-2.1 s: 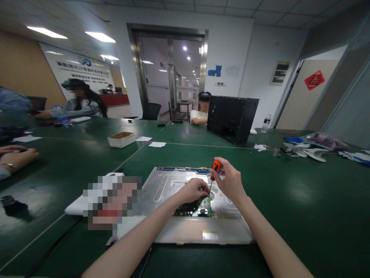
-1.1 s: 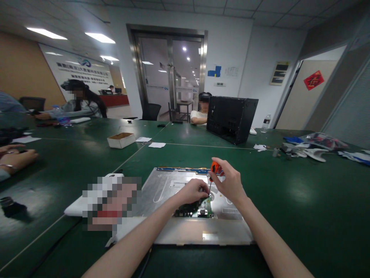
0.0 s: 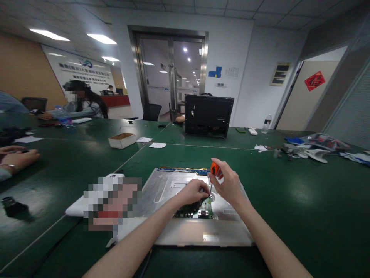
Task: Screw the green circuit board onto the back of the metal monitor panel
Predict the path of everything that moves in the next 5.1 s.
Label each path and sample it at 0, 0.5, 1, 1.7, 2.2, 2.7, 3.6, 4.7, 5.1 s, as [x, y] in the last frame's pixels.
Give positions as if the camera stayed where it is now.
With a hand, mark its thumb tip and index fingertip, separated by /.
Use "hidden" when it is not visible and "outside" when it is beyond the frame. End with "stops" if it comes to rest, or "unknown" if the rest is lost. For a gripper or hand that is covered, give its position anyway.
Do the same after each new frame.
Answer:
right hand: [211, 173]/[211, 160] [211, 174]/[212, 161] [212, 174]/[212, 159] [210, 174]/[213, 161] [211, 173]/[213, 161] [214, 173]/[212, 160] [203, 162]/[213, 165] [206, 172]/[213, 170] [213, 170]/[211, 167]

